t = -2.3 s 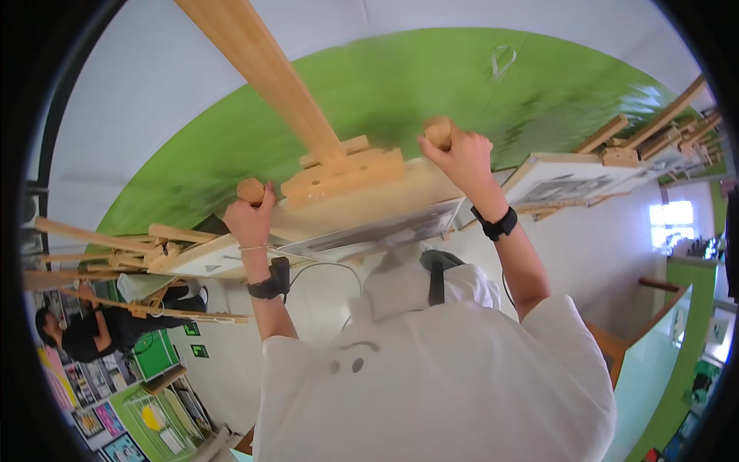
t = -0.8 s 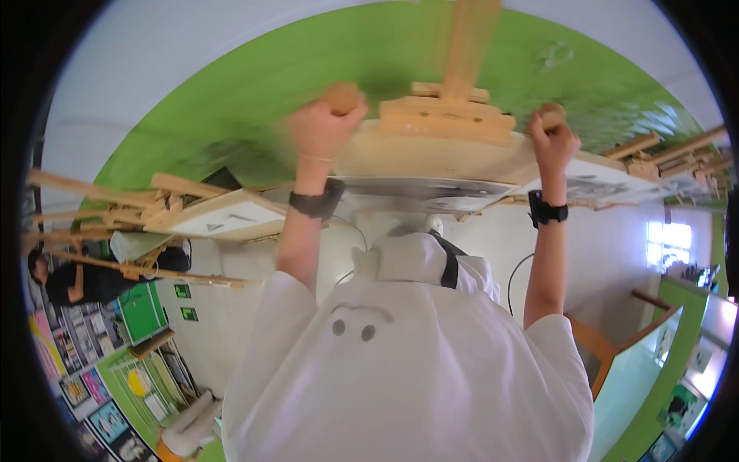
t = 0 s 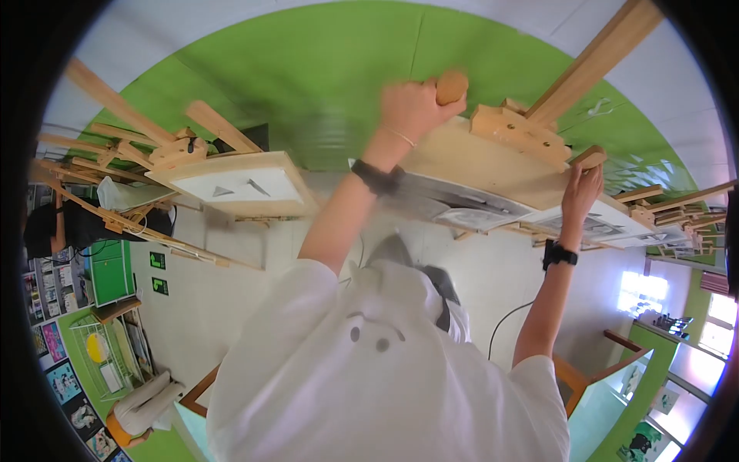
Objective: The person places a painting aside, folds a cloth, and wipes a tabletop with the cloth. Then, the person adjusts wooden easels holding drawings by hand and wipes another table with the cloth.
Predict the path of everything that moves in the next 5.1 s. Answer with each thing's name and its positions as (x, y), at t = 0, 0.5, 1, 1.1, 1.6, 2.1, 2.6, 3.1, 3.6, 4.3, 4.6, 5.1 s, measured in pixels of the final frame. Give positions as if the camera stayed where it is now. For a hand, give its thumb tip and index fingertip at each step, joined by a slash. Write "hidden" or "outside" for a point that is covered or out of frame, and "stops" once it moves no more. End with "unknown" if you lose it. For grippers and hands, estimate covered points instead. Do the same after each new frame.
wooden easel with board and still-life sketch: (473, 185) (467, 190) (458, 190) stops
left hand: (462, 97)/(436, 97) (486, 136)/(459, 114) (417, 290)/(415, 282) (410, 281)/(405, 274) (518, 309)/(516, 303) (579, 357)/(576, 354) (586, 312)/(582, 312) (635, 288)/(635, 286) (646, 344)/(644, 343) (665, 346)/(664, 347) (660, 365)/(659, 372) (650, 378)/(646, 382)
right hand: (576, 166)/(594, 162) (442, 364)/(441, 365) (415, 394)/(412, 391) (436, 392)/(433, 389) (463, 418)/(461, 415) (503, 414)/(499, 414) (615, 386)/(614, 384) (614, 379)/(616, 384) (619, 383)/(617, 387) (644, 379)/(641, 384) (648, 374)/(647, 377) (651, 384)/(650, 385)

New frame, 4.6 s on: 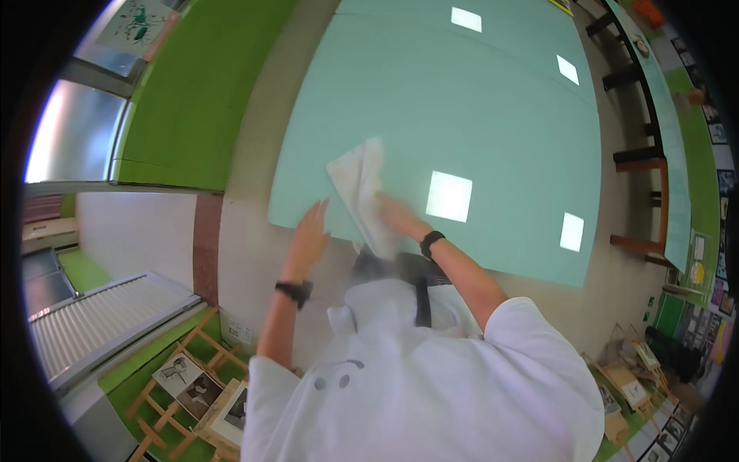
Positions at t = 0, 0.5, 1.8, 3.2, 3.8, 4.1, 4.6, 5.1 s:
white cloth: (364, 191) (438, 231) (482, 120) (426, 184) (417, 199) (422, 199) (415, 198) (403, 99)
left hand: (327, 235)/(327, 203) (411, 215)/(426, 207) (385, 100)/(392, 88) (363, 161)/(355, 160) (363, 221)/(354, 224) (393, 193)/(389, 171) (409, 187)/(409, 168) (396, 86)/(397, 73)
right hand: (383, 210)/(378, 194) (487, 249)/(485, 245) (578, 164)/(581, 159) (502, 181)/(501, 186) (476, 224)/(481, 223) (466, 195)/(482, 181) (434, 188)/(443, 169) (418, 88)/(427, 76)

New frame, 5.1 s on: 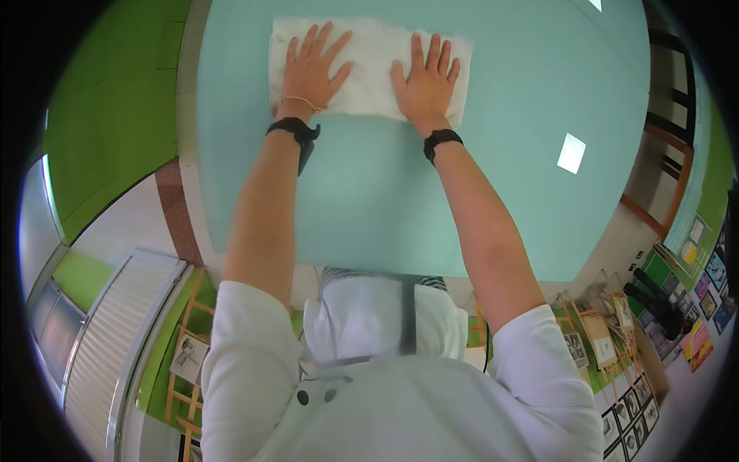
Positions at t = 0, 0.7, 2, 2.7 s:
white cloth: (371, 72) (354, 143) (271, 288) (464, 293)
left hand: (350, 65)/(352, 36) (345, 141)/(331, 113) (297, 275)/(287, 268) (437, 291)/(433, 285)
right hand: (396, 67)/(418, 39) (385, 148)/(414, 125) (268, 297)/(248, 285) (464, 303)/(462, 288)

